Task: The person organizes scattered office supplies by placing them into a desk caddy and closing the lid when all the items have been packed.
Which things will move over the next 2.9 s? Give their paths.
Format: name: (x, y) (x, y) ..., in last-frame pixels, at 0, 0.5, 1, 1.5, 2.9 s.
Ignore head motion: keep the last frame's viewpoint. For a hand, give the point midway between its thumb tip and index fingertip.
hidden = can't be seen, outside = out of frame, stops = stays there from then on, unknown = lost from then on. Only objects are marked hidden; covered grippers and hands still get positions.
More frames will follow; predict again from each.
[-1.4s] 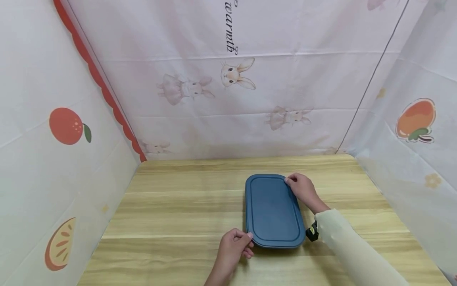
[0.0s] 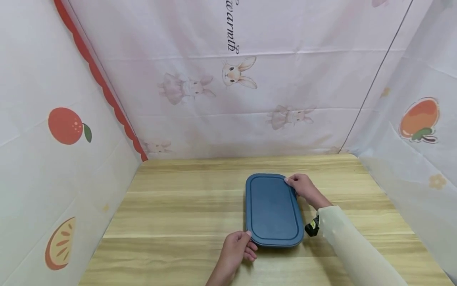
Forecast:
left hand: (250, 235) (238, 217) (261, 182) (266, 187) (274, 212)
right hand: (282, 181) (286, 179) (272, 203) (269, 212) (269, 188)

